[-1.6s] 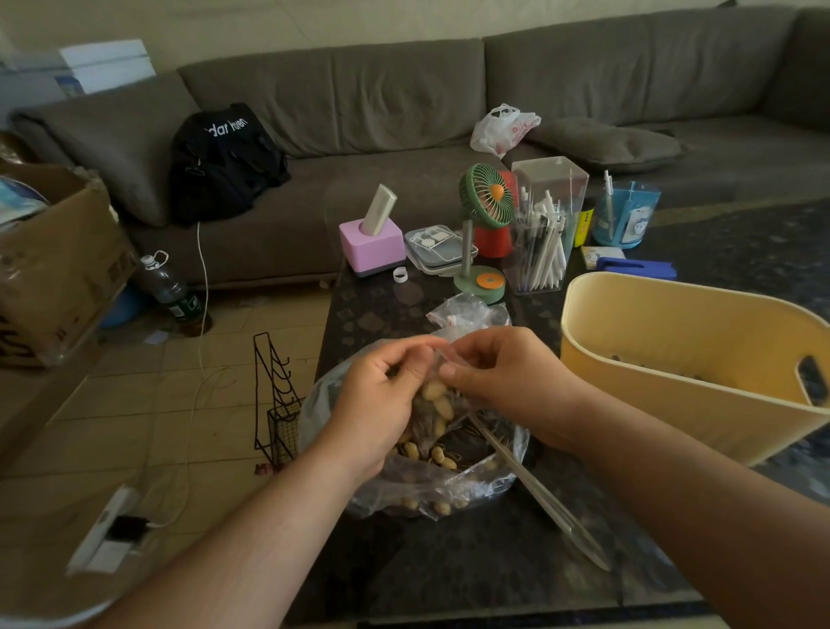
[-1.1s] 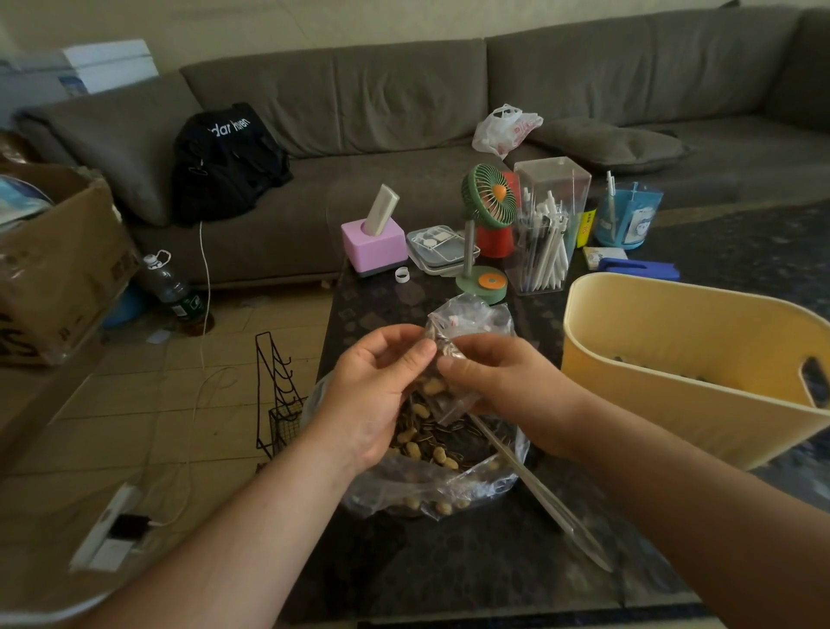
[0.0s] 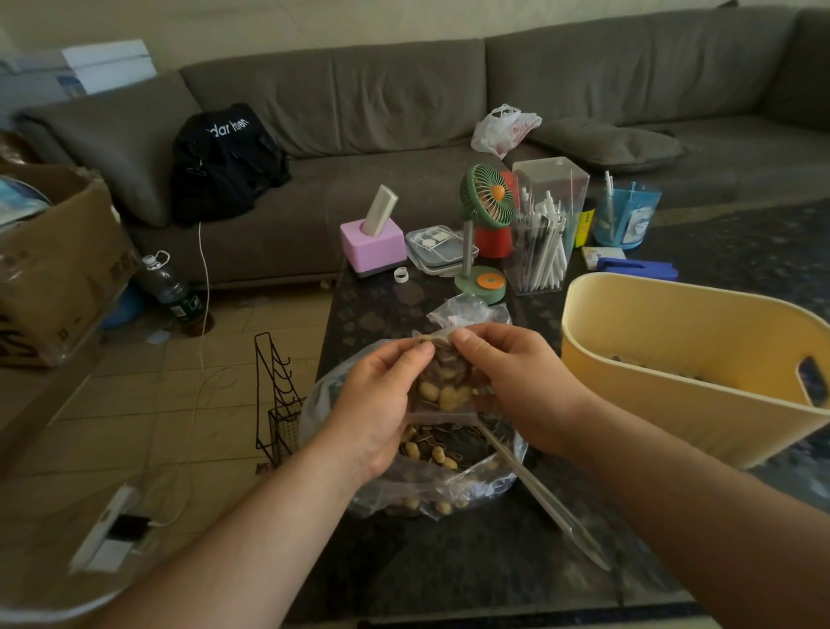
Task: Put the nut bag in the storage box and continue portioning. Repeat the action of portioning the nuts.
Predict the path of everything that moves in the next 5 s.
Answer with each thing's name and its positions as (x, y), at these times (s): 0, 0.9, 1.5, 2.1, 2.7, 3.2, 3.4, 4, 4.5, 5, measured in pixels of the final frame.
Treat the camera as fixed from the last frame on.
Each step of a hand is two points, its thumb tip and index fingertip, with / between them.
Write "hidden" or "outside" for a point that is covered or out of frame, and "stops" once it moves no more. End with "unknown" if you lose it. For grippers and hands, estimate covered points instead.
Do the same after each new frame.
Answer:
small clear zip bag of nuts: (444, 380) (442, 346) (618, 239) (629, 348) (598, 353) (583, 368) (590, 376) (596, 368) (602, 362) (602, 362)
yellow plastic storage box: (694, 364) (694, 364) (694, 364) (709, 375) (714, 381) (709, 375) (716, 378) (695, 373) stops
left hand: (429, 349)/(441, 347) (450, 373)/(442, 335) (533, 308)/(540, 313) (564, 378)/(562, 345) (567, 384)/(566, 352) (569, 380)/(567, 344) (581, 374)/(578, 342) (509, 356)/(533, 343) (497, 340)/(507, 328) (471, 309)/(490, 304)
right hand: (454, 338)/(443, 351) (453, 346)/(444, 350) (627, 243)/(618, 224) (640, 341)/(619, 323) (607, 332)/(590, 314) (590, 366)/(564, 348) (594, 377)/(569, 361) (558, 290)/(527, 282) (501, 414)/(476, 405) (491, 447)/(481, 367)

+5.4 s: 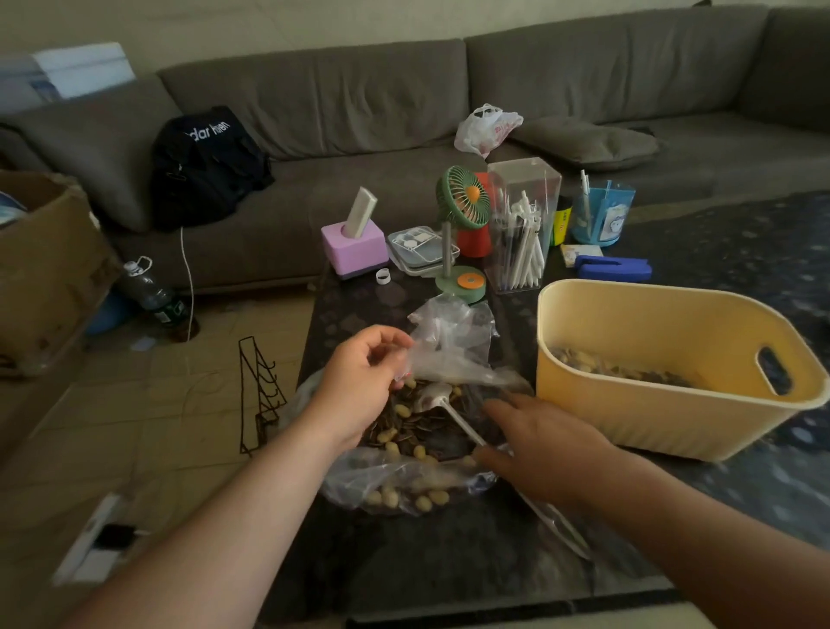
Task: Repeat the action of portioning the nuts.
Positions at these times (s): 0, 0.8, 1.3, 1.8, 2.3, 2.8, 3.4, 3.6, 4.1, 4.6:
small clear zip bag with red strip: (434, 363) (380, 343) (395, 376) (396, 397) (366, 458) (361, 460) (367, 399) (369, 437) (367, 394) (391, 405)
long metal spoon: (493, 458) (493, 458) (493, 458) (493, 458) (495, 468) (462, 350) (473, 340) (487, 354) (490, 345) (485, 338)
large plastic bag of peanuts and seeds: (409, 434) (409, 434) (409, 434) (409, 434) (409, 434) (409, 434) (417, 408) (409, 429) (403, 439) (403, 439)
left hand: (404, 352)/(416, 346) (387, 385)/(405, 366) (385, 401)/(402, 350) (423, 421)/(414, 365) (367, 494)/(390, 453) (364, 477)/(373, 466) (403, 423)/(397, 409) (379, 469)/(394, 451) (388, 431)/(394, 386) (421, 431)/(406, 387)
right hand: (470, 447)/(477, 407) (404, 353)/(402, 354) (424, 358)/(410, 373) (414, 379)/(407, 392) (477, 447)/(449, 450) (447, 370)/(444, 372) (446, 387)/(445, 401) (462, 380)/(455, 395) (468, 361)/(463, 380) (465, 347)/(462, 365)

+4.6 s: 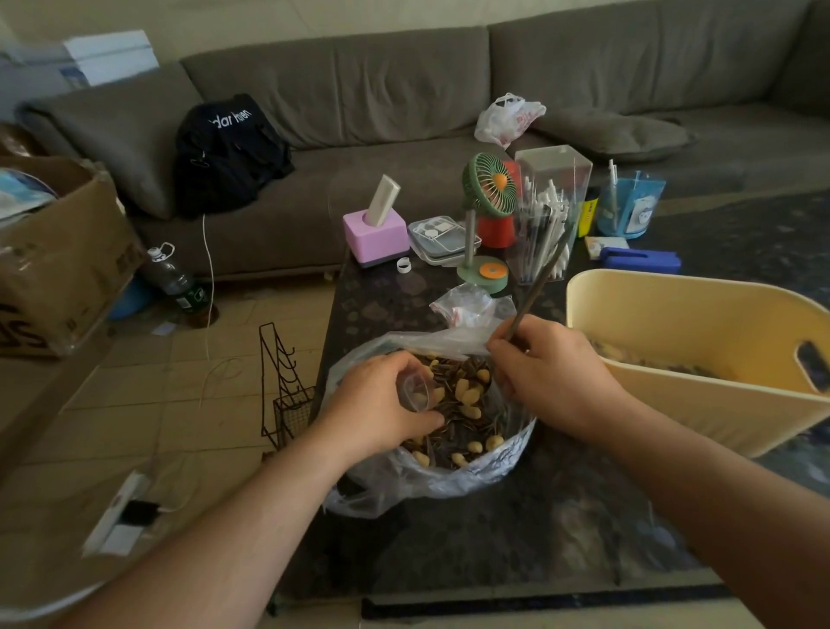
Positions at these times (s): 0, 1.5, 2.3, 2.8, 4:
small clear zip bag with red strip: (415, 390) (428, 382) (394, 378) (410, 370) (417, 379)
long metal spoon: (517, 323) (477, 321) (487, 349) (487, 335) (490, 309)
left hand: (445, 417)/(430, 373) (467, 402)/(436, 373) (422, 393)/(409, 363) (436, 386)/(426, 355) (443, 400)/(429, 359)
right hand: (494, 334)/(489, 351) (464, 334)/(466, 347) (473, 373)/(479, 391) (470, 362)/(474, 380) (466, 325)/(467, 330)

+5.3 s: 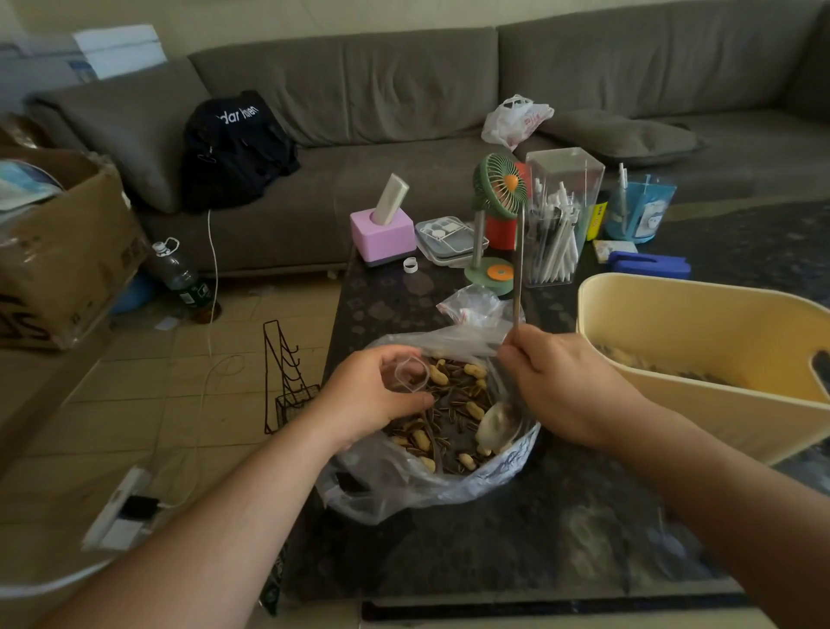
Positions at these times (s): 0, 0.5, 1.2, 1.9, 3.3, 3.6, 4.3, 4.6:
small clear zip bag with red strip: (409, 376) (408, 379) (418, 380) (404, 378) (448, 415) (449, 415) (447, 348) (456, 345)
long metal spoon: (515, 328) (490, 368) (516, 305) (524, 442) (530, 460) stops
left hand: (433, 402)/(427, 355) (433, 405)/(425, 355) (442, 403)/(437, 359) (400, 365)/(413, 335) (443, 402)/(440, 373) (448, 398)/(431, 371) (457, 382)/(454, 350) (450, 390)/(453, 349)
right hand: (499, 344)/(508, 367) (478, 395)/(480, 413) (489, 319)/(481, 326) (500, 412)/(454, 387) (443, 388)/(451, 361) (438, 394)/(459, 356) (456, 359)/(448, 351) (453, 364)/(441, 360)

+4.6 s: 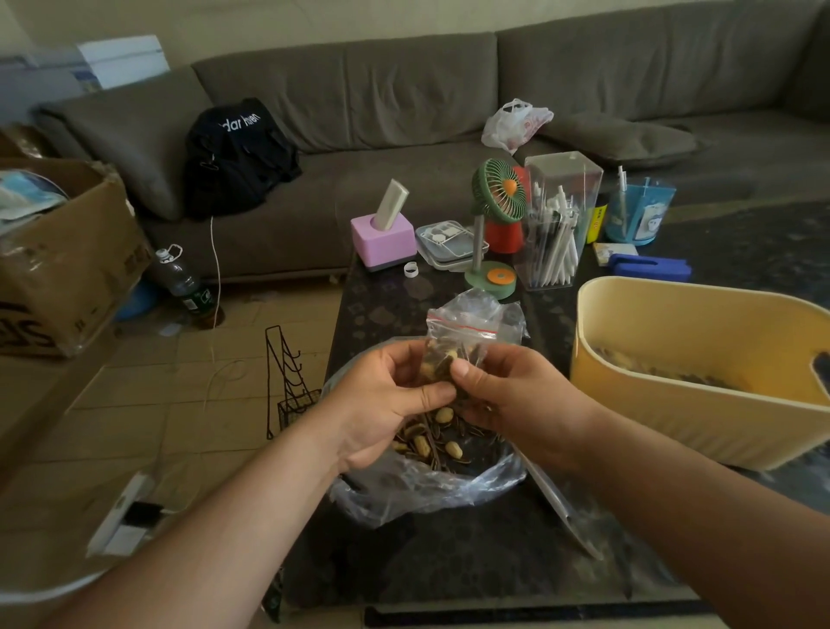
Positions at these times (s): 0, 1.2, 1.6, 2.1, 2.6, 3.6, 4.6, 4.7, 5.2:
small clear zip bag with red strip: (455, 350) (455, 374) (456, 374) (456, 367) (454, 366) (449, 362) (480, 300) (484, 290) (476, 306)
left hand: (449, 395)/(452, 353) (449, 351)/(447, 333) (446, 340)/(450, 344) (431, 333)/(437, 341) (426, 331)/(432, 333) (418, 329)/(431, 328) (454, 260)/(462, 262) (459, 248)/(467, 251) (440, 272)/(452, 274)
right hand: (452, 369)/(441, 365) (471, 349)/(459, 346) (471, 340)/(462, 346) (474, 326)/(476, 334) (475, 329)/(471, 340) (477, 328)/(474, 338) (498, 266)/(489, 275) (503, 256)/(496, 264) (481, 269)/(478, 280)

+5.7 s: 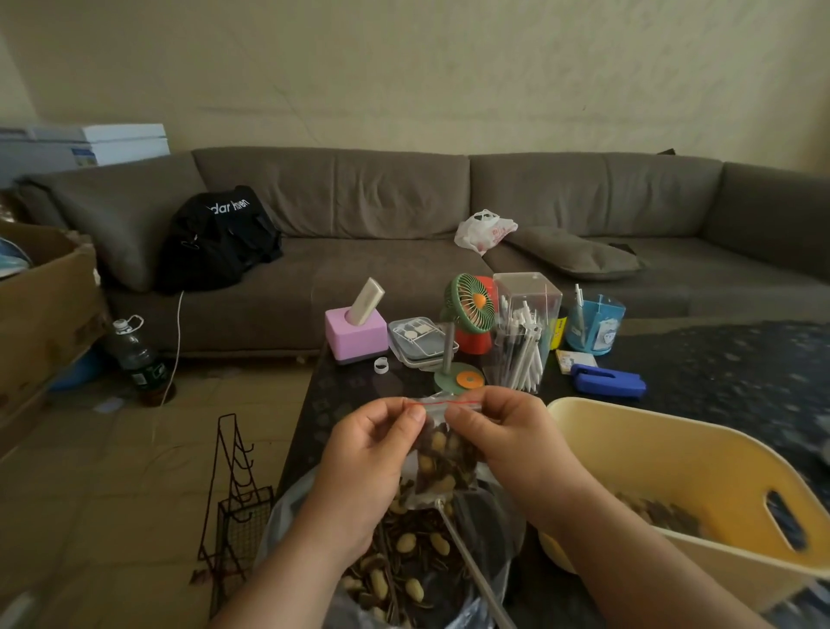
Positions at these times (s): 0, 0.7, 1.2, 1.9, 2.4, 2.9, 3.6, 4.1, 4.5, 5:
small clear zip bag with red strip: (442, 449) (444, 449) (444, 451) (446, 456) (441, 451) (437, 444) (435, 460) (425, 399) (431, 422) (433, 444)
left hand: (417, 409)/(432, 409) (427, 410)/(434, 406) (429, 411)/(442, 409) (435, 414)/(444, 414) (422, 406)/(433, 408) (416, 401)/(423, 393) (429, 411)/(441, 404) (410, 408)/(415, 384) (414, 411)/(423, 384) (441, 423)/(425, 399)
right hand: (452, 411)/(447, 417) (449, 413)/(447, 416) (448, 414)/(441, 416) (444, 419)/(443, 428) (454, 409)/(452, 419) (457, 407)/(461, 416) (437, 430)/(435, 431) (445, 425)/(444, 419) (441, 417)/(434, 425) (436, 417)/(431, 417)

